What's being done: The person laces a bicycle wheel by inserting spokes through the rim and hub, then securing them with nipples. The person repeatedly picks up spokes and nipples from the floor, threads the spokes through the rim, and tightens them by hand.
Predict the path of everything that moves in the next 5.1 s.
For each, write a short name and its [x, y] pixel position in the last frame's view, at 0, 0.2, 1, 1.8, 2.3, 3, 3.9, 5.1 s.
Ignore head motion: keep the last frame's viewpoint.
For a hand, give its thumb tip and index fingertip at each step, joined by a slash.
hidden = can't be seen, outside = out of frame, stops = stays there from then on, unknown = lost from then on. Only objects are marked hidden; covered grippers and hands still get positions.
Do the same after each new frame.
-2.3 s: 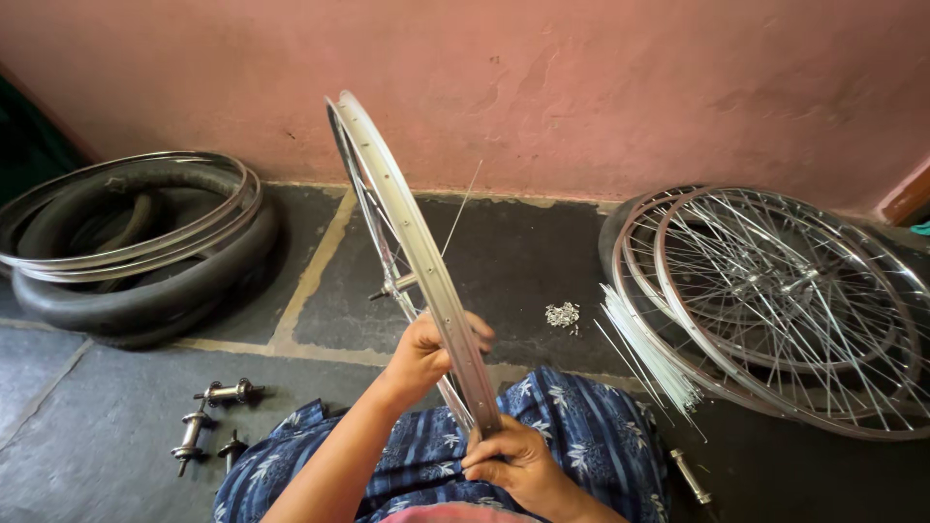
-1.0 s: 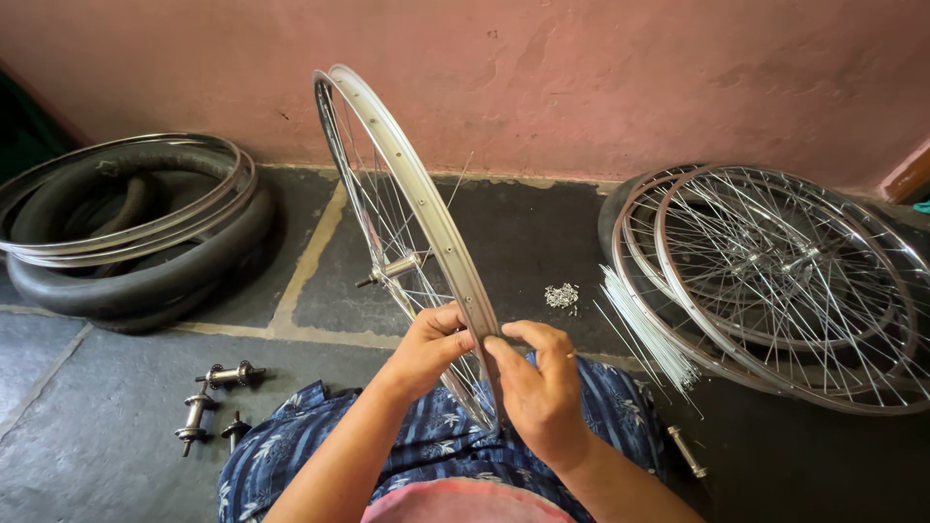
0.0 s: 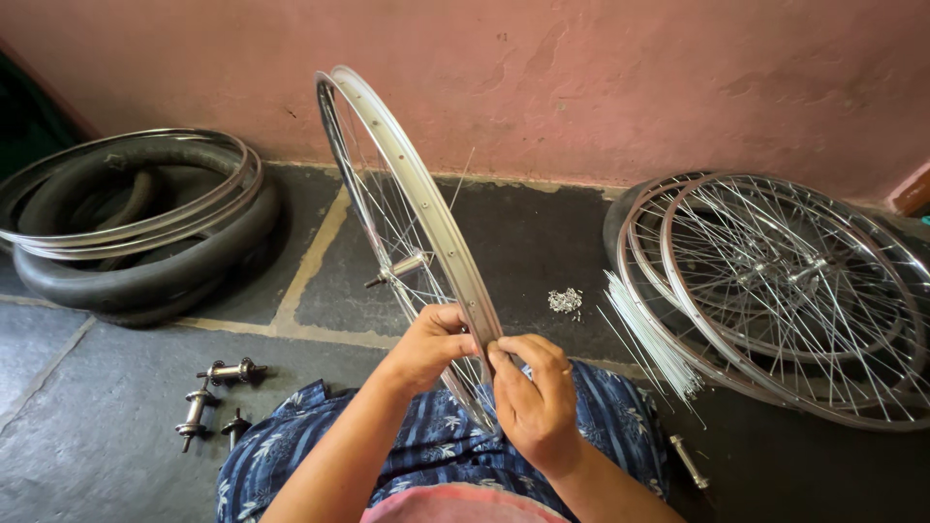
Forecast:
partly laced silver bicycle wheel: [410, 259] [408, 258] [412, 255] [411, 256] [395, 249] [367, 247] [386, 251] [396, 241]
left hand: [480, 342]/[486, 336] [482, 333]/[493, 336] [480, 340]/[490, 335] [475, 339]/[488, 340] [428, 334]/[444, 303] [295, 377]/[292, 342] [324, 386]/[324, 343] [391, 406]/[355, 357]
right hand: [496, 367]/[491, 350] [500, 366]/[492, 347] [496, 415]/[522, 374] [492, 415]/[515, 375] [448, 405]/[472, 353] [463, 231]/[498, 221] [375, 276]/[366, 263] [381, 259]/[374, 257]

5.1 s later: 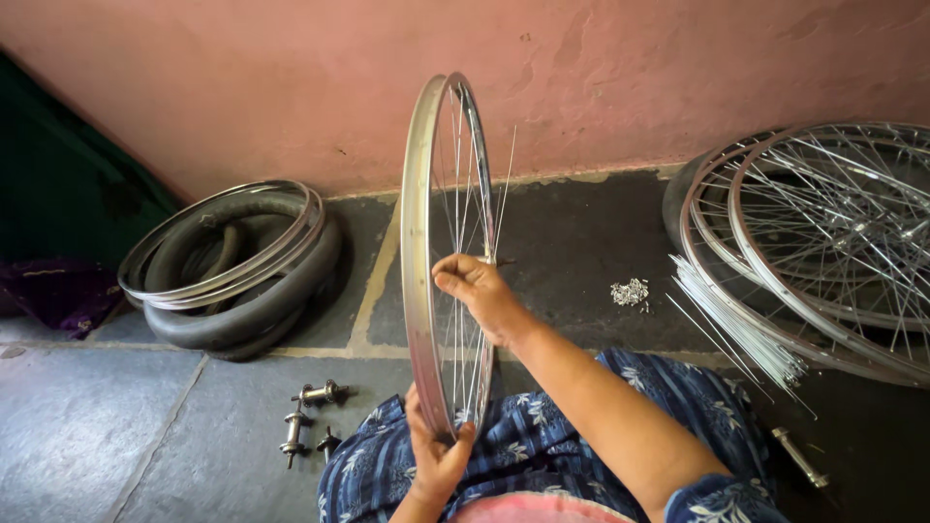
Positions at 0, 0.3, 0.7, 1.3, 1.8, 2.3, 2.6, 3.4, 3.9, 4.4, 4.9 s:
partly laced silver bicycle wheel: [450, 259] [447, 267] [446, 264] [435, 245] [438, 244] [451, 237] [459, 234] [474, 259] stops
small silver spoke nipple: hidden hidden hidden hidden hidden hidden hidden hidden hidden [610, 329] [543, 294]
left hand: [467, 420]/[427, 375] [436, 344]/[424, 297] [417, 413]/[413, 381] [398, 393]/[390, 359] [400, 388]/[394, 354] [443, 376]/[441, 343] [474, 357]/[473, 331] [525, 316]/[540, 304] [528, 312]/[539, 324] [540, 308]/[550, 305] [539, 310]/[547, 297]
right hand: [439, 277]/[433, 277] [435, 296]/[428, 294] [516, 304]/[514, 291] [638, 314]/[654, 308] [649, 304]/[645, 303] [636, 287]/[633, 285] [582, 333]/[577, 335] [549, 449]/[548, 437] [560, 453]/[558, 440] [617, 341]/[617, 325] [556, 320]/[544, 297]

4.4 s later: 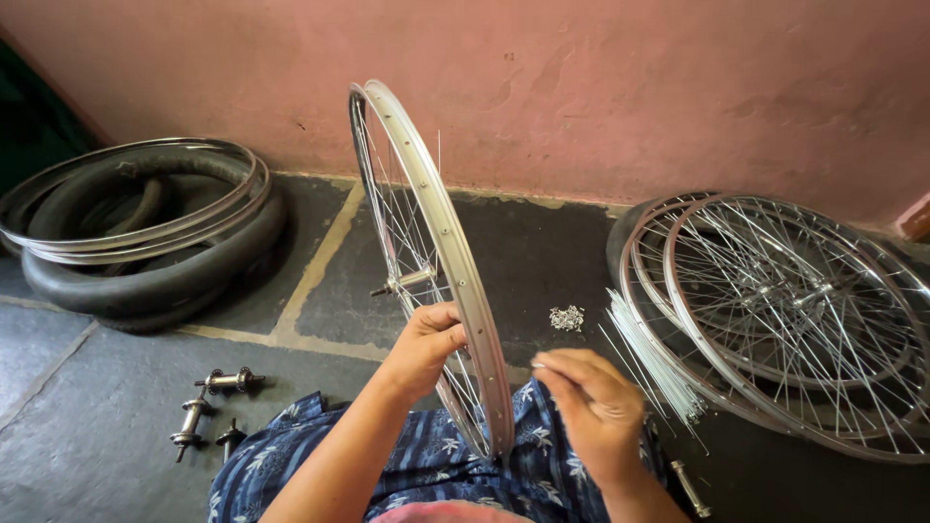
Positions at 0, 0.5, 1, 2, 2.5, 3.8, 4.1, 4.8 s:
partly laced silver bicycle wheel: [424, 276] [418, 277] [412, 277] [408, 274] [409, 276] [411, 276] [400, 267] [393, 271]
small silver spoke nipple: [535, 363] [476, 321] [471, 326] hidden hidden hidden hidden hidden
left hand: [472, 331]/[482, 330] [470, 333]/[481, 321] [469, 332]/[477, 324] [473, 345]/[482, 350] [475, 344]/[486, 354] [469, 341]/[489, 346] [433, 355]/[418, 314] [312, 400]/[313, 372]
right hand: [539, 375]/[542, 360] [485, 348]/[476, 325] [479, 353]/[473, 330] [473, 409]/[493, 371] [473, 412]/[492, 374] [469, 411]/[489, 370] [426, 423]/[431, 378] [456, 223]/[487, 200]

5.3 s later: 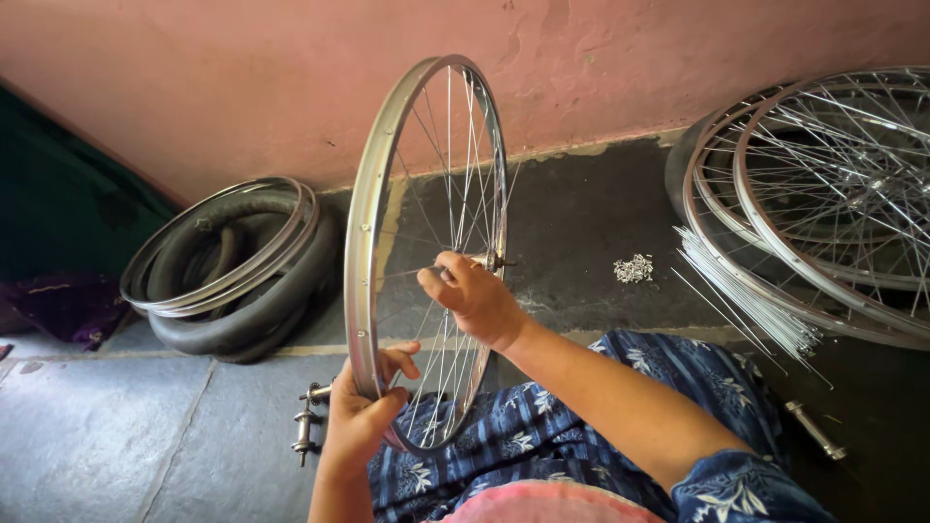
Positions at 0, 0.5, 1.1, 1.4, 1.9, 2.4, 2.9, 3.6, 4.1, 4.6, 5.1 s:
partly laced silver bicycle wheel: [437, 256] [448, 253] [433, 257] [434, 253] [424, 260] [419, 260] [414, 242] [417, 226] [432, 228] [443, 254] [456, 251]
left hand: [401, 395]/[394, 370] [413, 397]/[410, 366] [397, 403]/[385, 383] [413, 405]/[406, 385] [426, 382]/[373, 342] [399, 392]/[393, 359] [397, 405]/[387, 378] [389, 379]/[377, 341] [439, 350]/[431, 309] [513, 333]/[520, 305] [526, 312]/[534, 310]
right hand: [447, 285]/[422, 273] [448, 277]/[442, 269] [404, 296]/[394, 262] [382, 317]/[396, 280] [406, 311]/[400, 299] [494, 312]/[492, 294] [654, 287]/[657, 277] [652, 267]/[659, 267] [569, 343]/[564, 337] [544, 430]/[537, 422] [555, 430]/[552, 422]

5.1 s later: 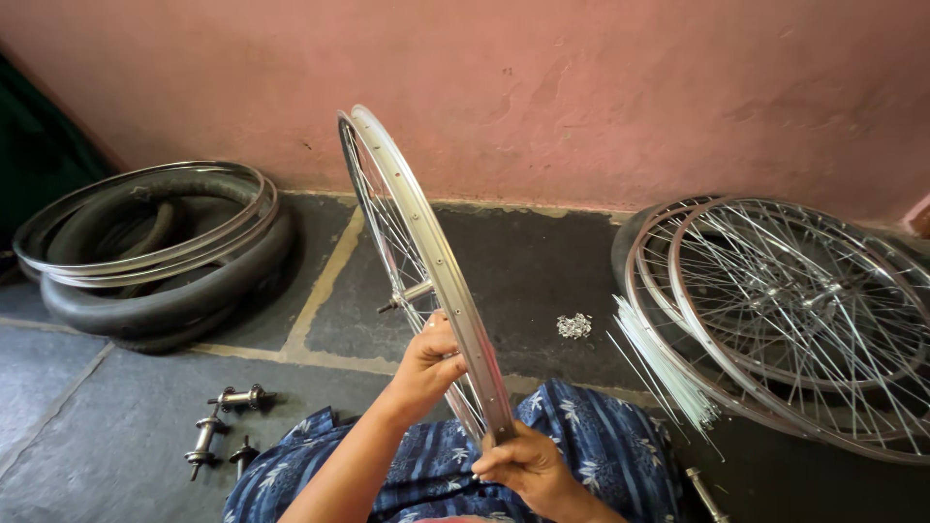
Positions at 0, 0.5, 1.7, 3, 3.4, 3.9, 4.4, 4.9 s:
partly laced silver bicycle wheel: [420, 286] [411, 293] [410, 291] [414, 292] [415, 290] [419, 288] [386, 280] [392, 284]
small silver spoke nipple: [475, 475] [495, 467] [481, 352] hidden hidden hidden hidden hidden
left hand: [477, 357]/[484, 357] [469, 355]/[478, 356] [474, 356]/[483, 349] [475, 358]/[490, 363] [479, 360]/[492, 364] [483, 358]/[495, 365] [408, 376]/[390, 337] [349, 440]/[344, 409]
right hand: [481, 478]/[479, 469] [511, 467]/[508, 458] [489, 374]/[483, 356] [487, 450]/[510, 402] [487, 449]/[500, 403] [486, 448]/[503, 401] [411, 486]/[416, 411] [437, 465]/[426, 437]

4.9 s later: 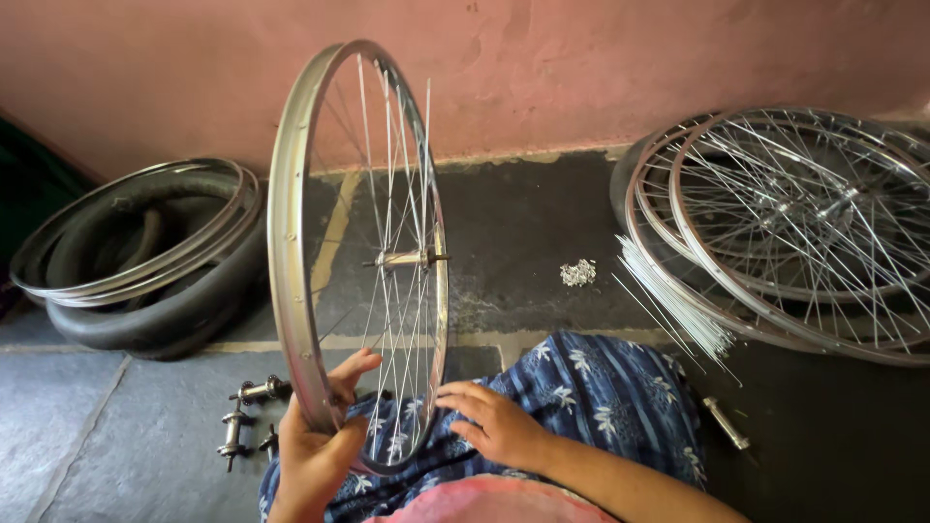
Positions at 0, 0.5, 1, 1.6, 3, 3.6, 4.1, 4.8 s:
partly laced silver bicycle wheel: [375, 259] [393, 258] [387, 255] [394, 256] [399, 248] [387, 256] [369, 239] [377, 227]
left hand: [357, 419]/[346, 391] [354, 405]/[343, 377] [355, 408]/[349, 381] [365, 410]/[358, 385] [405, 422]/[362, 370] [357, 386]/[357, 330] [341, 401]/[328, 354] [337, 395]/[330, 348]
right hand: [453, 428]/[438, 403] [466, 239]/[482, 204] [424, 236]/[415, 203] [392, 295]/[369, 278] [386, 276]/[377, 276] [421, 296]/[415, 278] [598, 294]/[599, 286] [581, 287]/[586, 285]

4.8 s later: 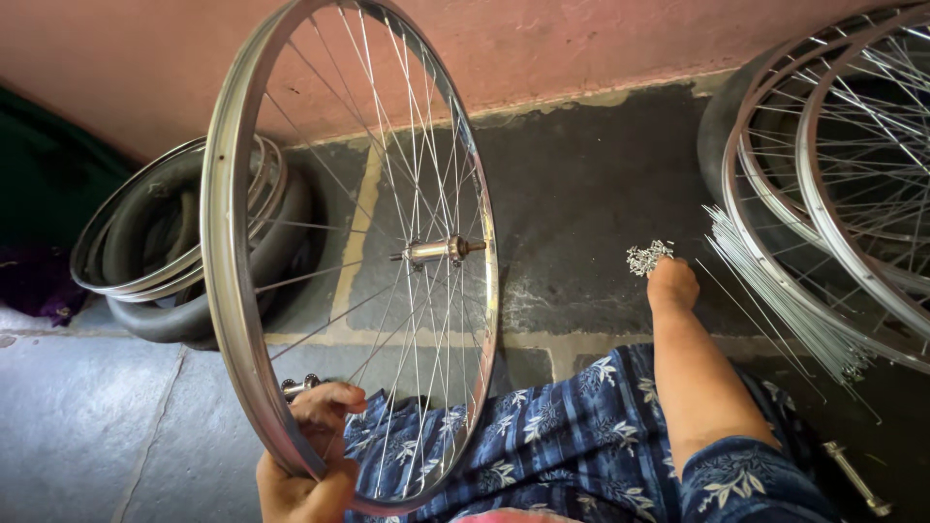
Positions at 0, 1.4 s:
partly laced silver bicycle wheel: [385, 251] [435, 293]
left hand: [346, 471]/[334, 420] [491, 459]/[505, 406]
right hand: [652, 270]/[659, 267] outside/[526, 514]

